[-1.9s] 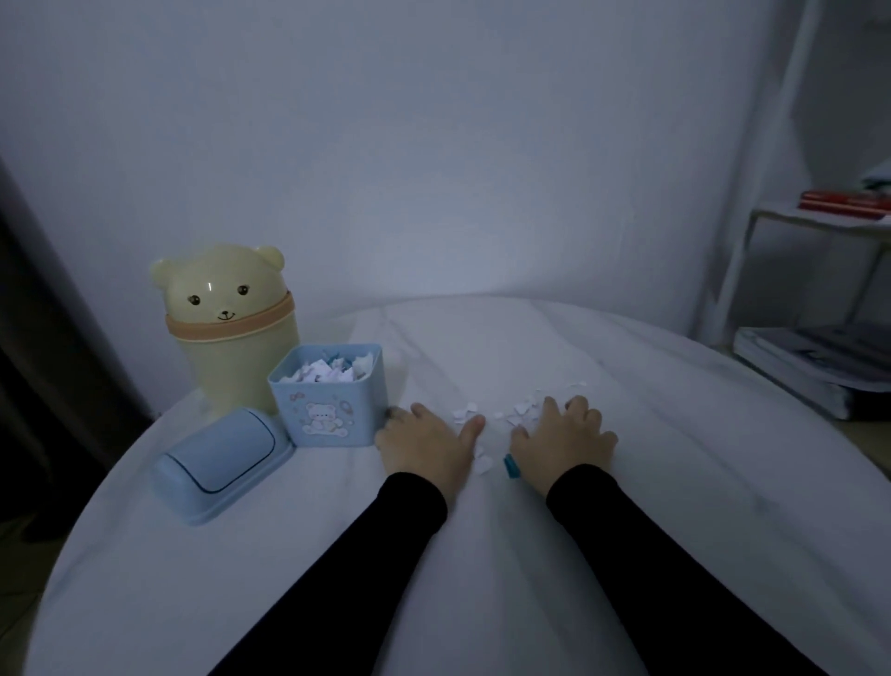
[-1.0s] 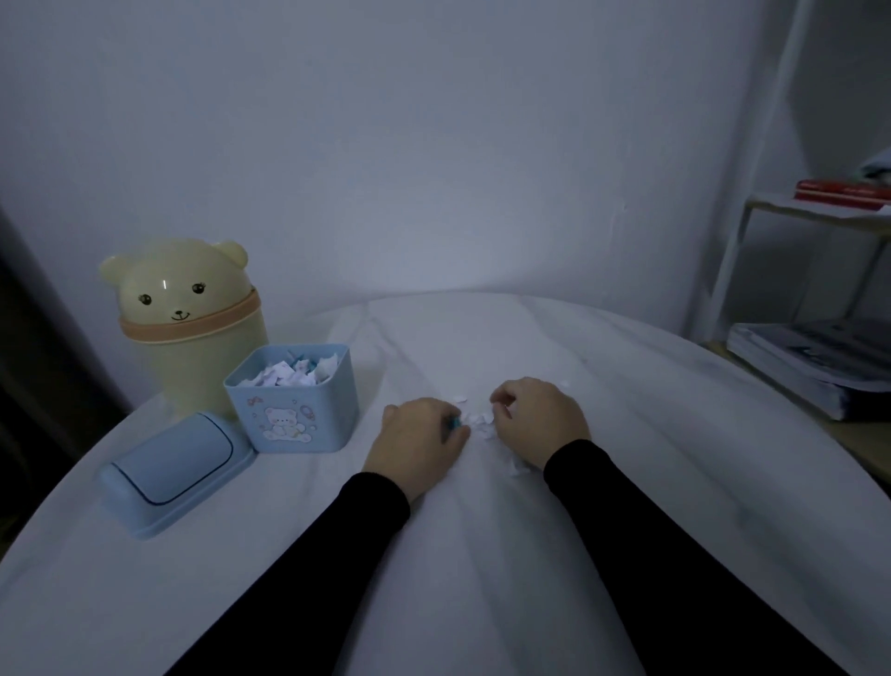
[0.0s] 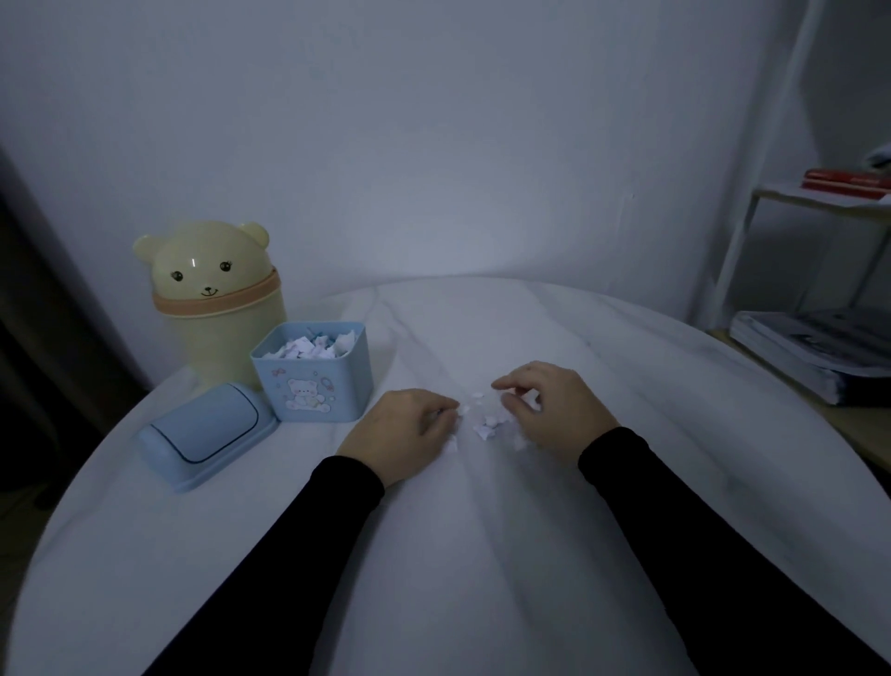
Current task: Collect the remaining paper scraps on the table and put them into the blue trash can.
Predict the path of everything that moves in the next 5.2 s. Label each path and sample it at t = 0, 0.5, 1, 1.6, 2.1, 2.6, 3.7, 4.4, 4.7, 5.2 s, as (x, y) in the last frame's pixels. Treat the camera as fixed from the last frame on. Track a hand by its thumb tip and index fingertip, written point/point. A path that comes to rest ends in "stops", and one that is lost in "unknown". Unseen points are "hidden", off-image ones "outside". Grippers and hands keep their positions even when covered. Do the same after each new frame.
small pile of paper scraps: (487, 421) (499, 423) (491, 425) (495, 418) (487, 406) (505, 382) (293, 332) (293, 328) (294, 347) (304, 347)
left hand: (457, 413)/(458, 410) (446, 426)/(437, 415) (447, 433)/(432, 414) (491, 430)/(490, 393) (478, 406)/(484, 400) (439, 394)/(453, 392) (286, 331)/(298, 320) (287, 328)/(299, 312) (286, 327)/(290, 322) (293, 318)/(304, 310)
right hand: (509, 396)/(495, 387) (542, 422)/(539, 390) (517, 416)/(542, 408) (496, 444)/(497, 399) (503, 404)/(487, 401) (509, 383)/(498, 380) (333, 325)/(317, 323) (341, 317)/(314, 319) (314, 330)/(310, 329) (334, 319)/(327, 324)

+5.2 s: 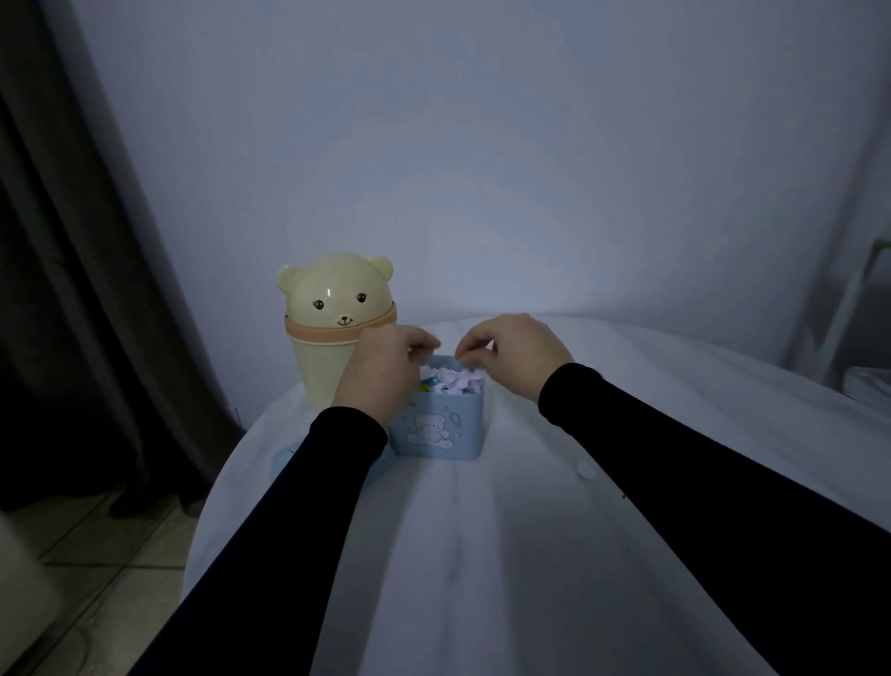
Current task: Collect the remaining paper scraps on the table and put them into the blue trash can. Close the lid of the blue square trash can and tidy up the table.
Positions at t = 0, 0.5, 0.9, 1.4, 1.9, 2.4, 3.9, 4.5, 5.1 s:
blue swing lid: (376, 464) (376, 464) (376, 464) (376, 464) (376, 464) (376, 464) (338, 377) (436, 365) (439, 370)
blue square trash can: (439, 415) (439, 415) (439, 415) (439, 415) (439, 415) (439, 415) (452, 412) (441, 436) (439, 439)
left hand: (426, 351)/(435, 344) (593, 467)/(571, 469) (587, 461)/(579, 465) (561, 443)/(556, 449) (461, 370)/(463, 377) (408, 361)/(413, 357) (364, 410)/(297, 361) (439, 412)/(398, 321) (437, 414)/(418, 337)
right hand: (465, 354)/(458, 359) (636, 455)/(634, 436) (641, 463)/(632, 458) (631, 453)/(605, 451) (538, 371)/(507, 362) (461, 352)/(456, 352) (444, 422)/(507, 342) (443, 436)/(457, 379) (441, 441)/(450, 400)

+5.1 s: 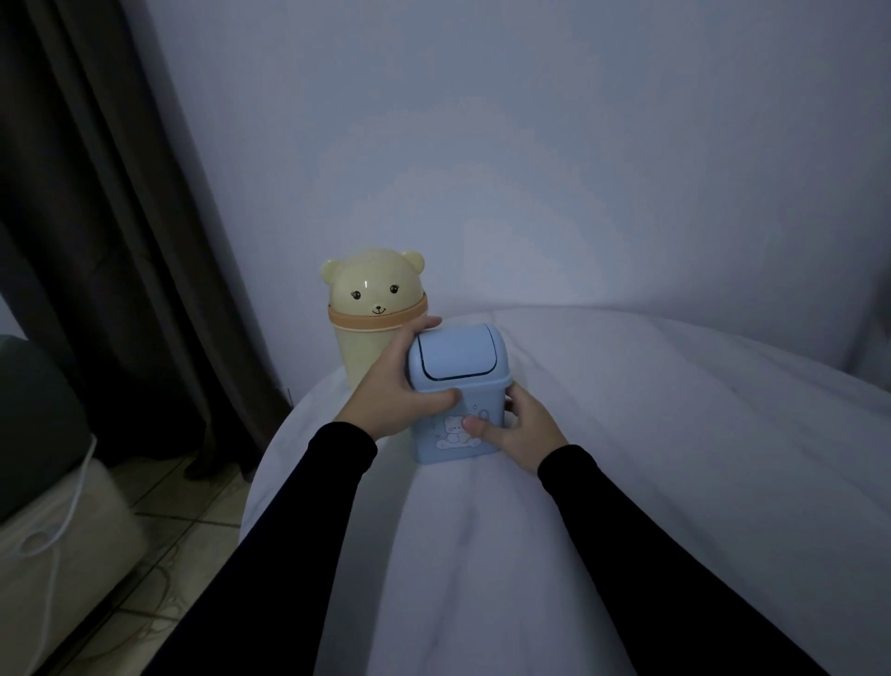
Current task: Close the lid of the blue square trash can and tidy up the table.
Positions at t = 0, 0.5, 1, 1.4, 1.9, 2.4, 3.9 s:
blue swing lid: (458, 355) (453, 362) (449, 357) (442, 350) (453, 360) (456, 364) (627, 299)
blue square trash can: (461, 420) (457, 424) (458, 420) (459, 418) (460, 422) (459, 421) (625, 339)
yellow bear-shaped trash can: (377, 319) (377, 319) (377, 319) (377, 319) (377, 319) (377, 319) (543, 304)
left hand: (458, 396)/(444, 325) (450, 402)/(434, 336) (450, 396)/(428, 333) (445, 389)/(420, 328) (458, 398)/(432, 330) (458, 392)/(415, 320) (582, 328)/(498, 302)
right hand: (464, 422)/(474, 385) (462, 423)/(475, 372) (461, 424)/(475, 373) (478, 382)/(483, 350) (463, 405)/(476, 367) (455, 429)/(478, 359) (618, 350)/(635, 315)

